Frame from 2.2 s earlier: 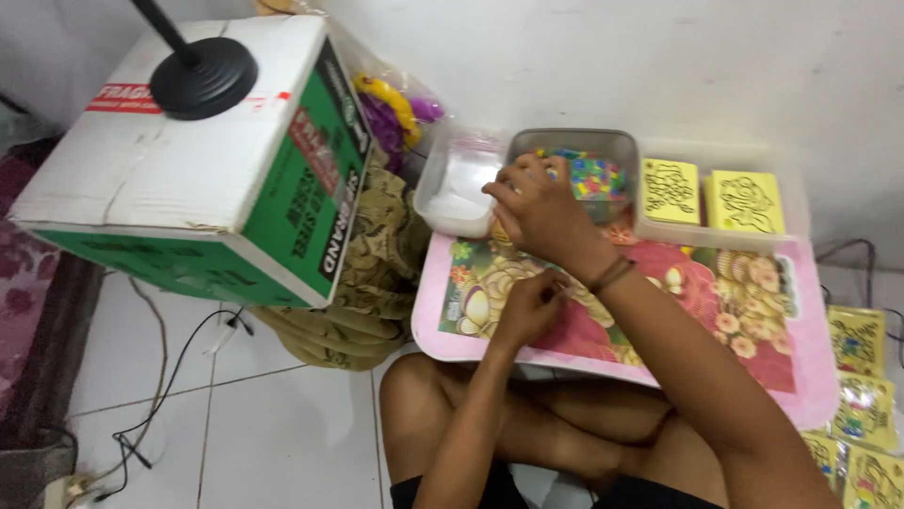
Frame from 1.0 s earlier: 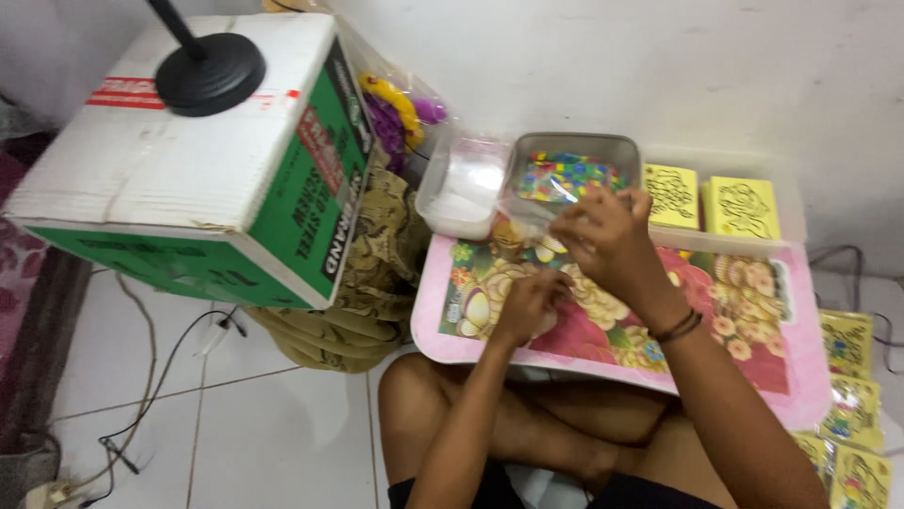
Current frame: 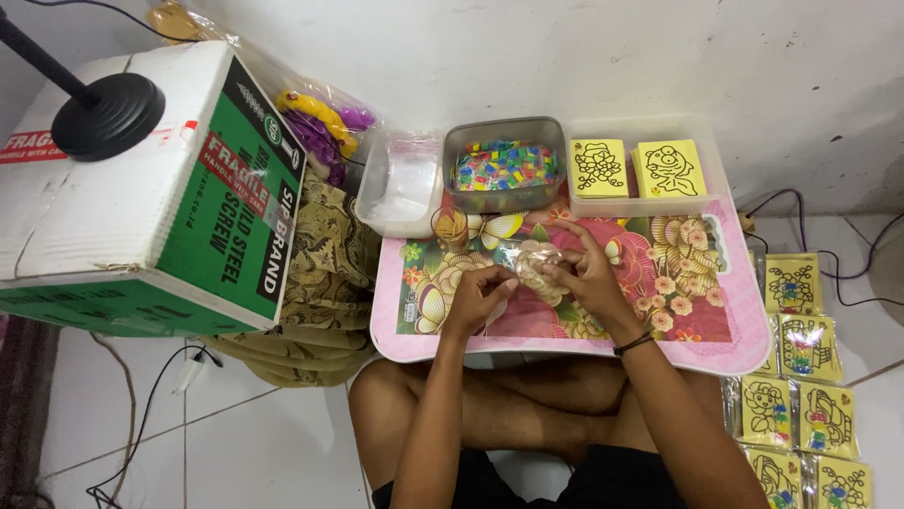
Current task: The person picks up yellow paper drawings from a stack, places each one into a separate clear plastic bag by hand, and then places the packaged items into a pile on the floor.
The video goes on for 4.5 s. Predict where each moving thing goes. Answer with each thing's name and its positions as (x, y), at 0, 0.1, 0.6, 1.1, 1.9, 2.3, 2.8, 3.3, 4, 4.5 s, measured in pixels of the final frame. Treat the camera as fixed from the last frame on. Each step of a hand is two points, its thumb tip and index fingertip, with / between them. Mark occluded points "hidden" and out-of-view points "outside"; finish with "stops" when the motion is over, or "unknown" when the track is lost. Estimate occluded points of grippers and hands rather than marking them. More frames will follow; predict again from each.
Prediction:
clear plastic bag: (523, 271) (525, 270) (527, 278) (532, 275) (531, 273) (530, 275) (527, 273) (532, 275) (530, 290) (529, 302)
yellow card with flower drawing: (599, 167) (599, 167) (599, 167) (599, 167) (612, 155) (631, 147) (641, 128) (583, 236) (566, 256) (558, 269)
right hand: (544, 272)/(558, 221) (547, 270)/(565, 220) (547, 265)/(549, 252) (630, 176)/(636, 183) (632, 164)/(642, 153) (653, 154)/(659, 151) (669, 143)/(669, 141) (609, 209)/(604, 203) (573, 216)/(563, 214) (556, 231)/(545, 220)

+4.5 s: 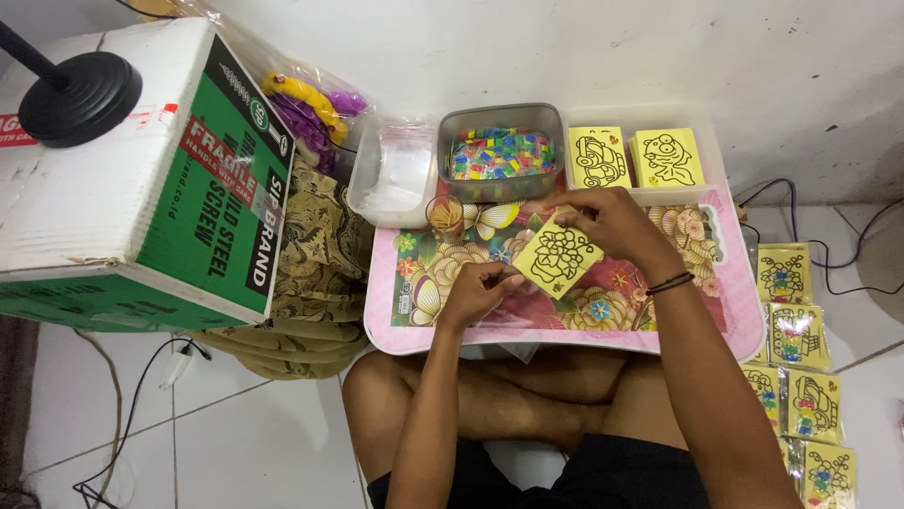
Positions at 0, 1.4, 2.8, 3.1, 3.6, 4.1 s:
yellow card with flower drawing: (558, 256) (532, 276) (529, 291) (526, 298) (517, 308) (517, 312)
right hand: (556, 217)/(544, 206) (551, 263)/(554, 238) (552, 272)/(552, 230) (555, 271)/(548, 237) (547, 287)/(538, 245) (546, 289)/(536, 249)

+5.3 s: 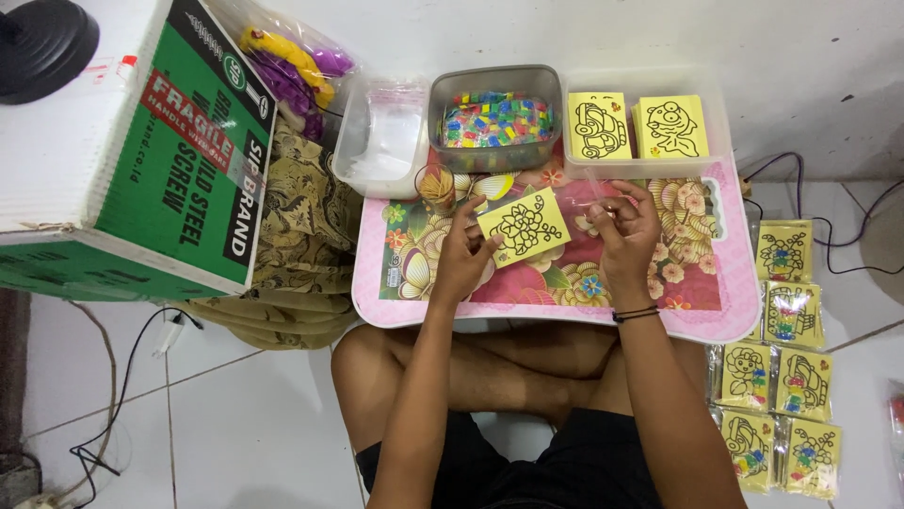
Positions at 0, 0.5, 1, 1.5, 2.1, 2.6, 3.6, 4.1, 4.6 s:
thin wooden stick: hidden hidden hidden (435, 191) (634, 177) (593, 210) hidden hidden hidden
left hand: (494, 239)/(479, 201) (495, 237)/(484, 198) (494, 240)/(491, 218) (493, 237)/(482, 200) (497, 235)/(487, 199) (498, 245)/(488, 205) (500, 244)/(500, 220) stops
right hand: (590, 207)/(615, 183) (556, 195)/(559, 180) (452, 204)/(451, 199) (450, 185)/(446, 184) (670, 177)/(666, 173) (612, 208)/(609, 199) (550, 242)/(543, 233) (542, 251)/(539, 245) (549, 213)/(550, 208)

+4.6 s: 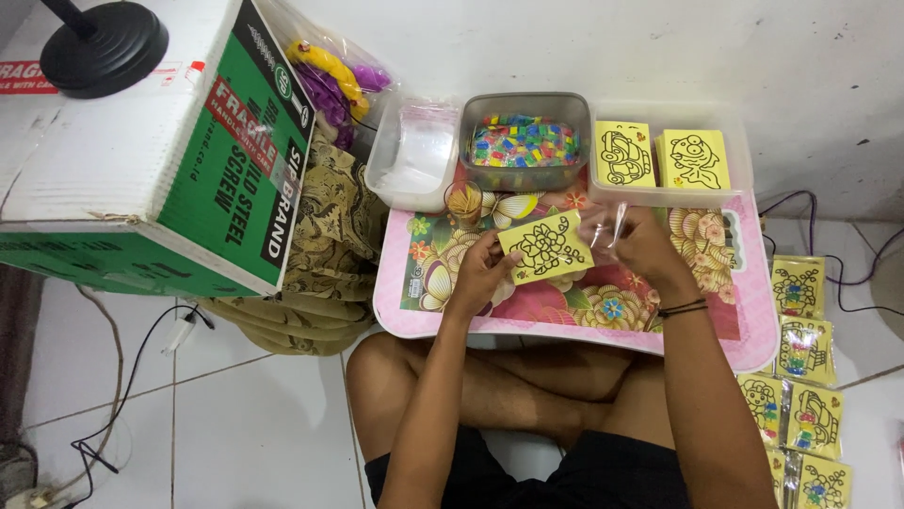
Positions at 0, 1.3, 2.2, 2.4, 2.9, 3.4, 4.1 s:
clear plastic bag: (562, 242) (566, 243) (563, 237) (566, 238) (572, 245) (571, 251) (560, 261)
small multicolored packet: hidden hidden (533, 135) (565, 124) (631, 223) (583, 255) (552, 258)
right hand: (578, 232)/(579, 227) (551, 149)/(545, 145) (521, 155)/(519, 142) (569, 132)/(572, 114) (643, 231)/(644, 213) (604, 245)/(607, 227) (563, 253)/(566, 244)

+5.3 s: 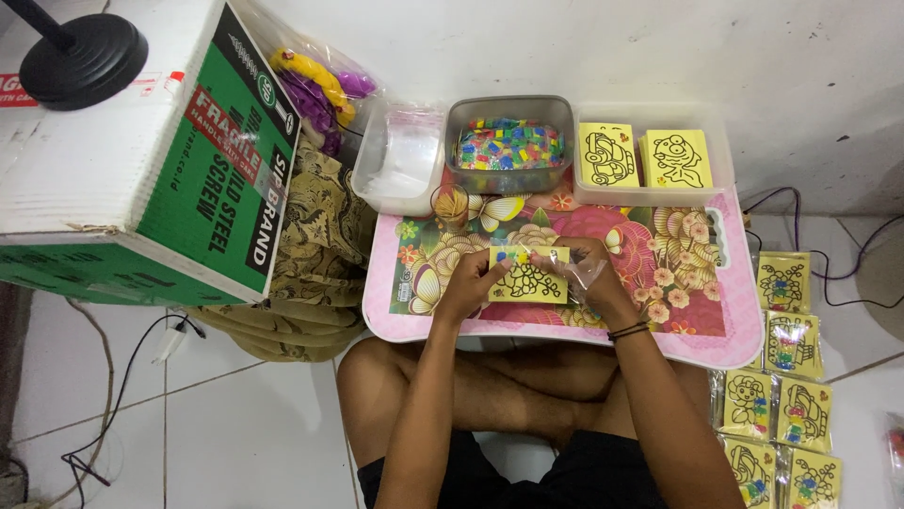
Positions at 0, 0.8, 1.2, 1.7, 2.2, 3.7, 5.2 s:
clear plastic bag: (544, 274) (525, 236) (528, 243) (524, 230) (542, 267) (530, 274) (541, 278)
yellow card with flower drawing: (530, 274) (510, 242) (516, 248) (513, 238) (542, 275) (530, 278) (541, 281)
small multicolored packet: (520, 257) (489, 237) (500, 240) (494, 235) (536, 291) (521, 291) (534, 294)
left hand: (507, 262)/(509, 273) (491, 235)/(495, 250) (503, 237)/(503, 254) (499, 238)/(505, 247) (507, 255)/(497, 224) (502, 251)/(499, 227) (500, 247)/(503, 252)
right hand: (524, 265)/(536, 270) (559, 251)/(577, 212) (567, 249)/(570, 249) (547, 261)/(566, 214) (557, 255)/(556, 229) (551, 254)/(551, 235) (556, 243)/(556, 236)

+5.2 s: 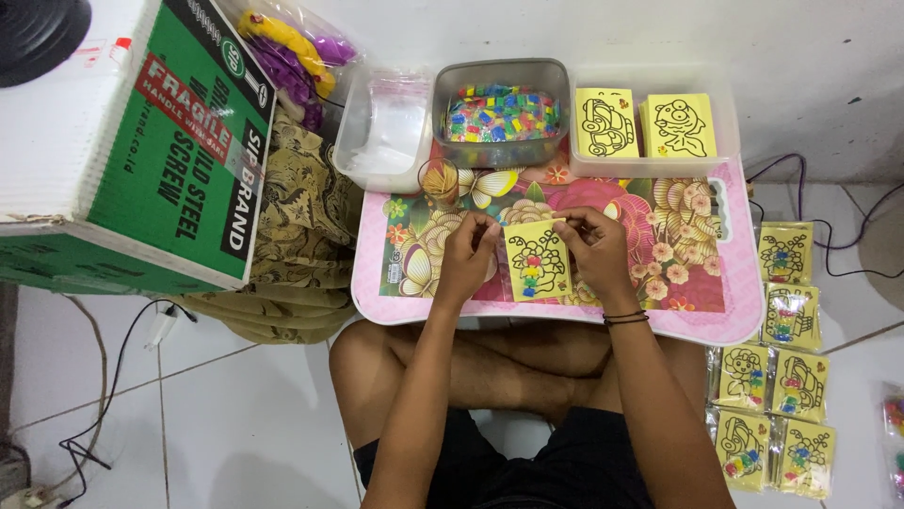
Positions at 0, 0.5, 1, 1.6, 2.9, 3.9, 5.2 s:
clear plastic bag: (538, 257) (538, 258) (544, 260) (537, 254) (860, 384) (746, 450) (728, 432)
yellow card with flower drawing: (538, 260) (538, 261) (544, 263) (537, 256) (860, 384) (746, 450) (728, 432)
small multicolored packet: (531, 274) (532, 275) (536, 277) (529, 269) (833, 392) (740, 459) hidden
left hand: (495, 226)/(498, 231) (492, 229)/(492, 216) (509, 236)/(509, 237) (497, 229)/(495, 240) (505, 236)/(501, 250) stops
right hand: (554, 220)/(554, 213) (553, 224)/(558, 208) (554, 223)/(561, 206) (549, 233)/(566, 199) (898, 373)/outside (774, 437)/(788, 432) (728, 424)/(741, 421)

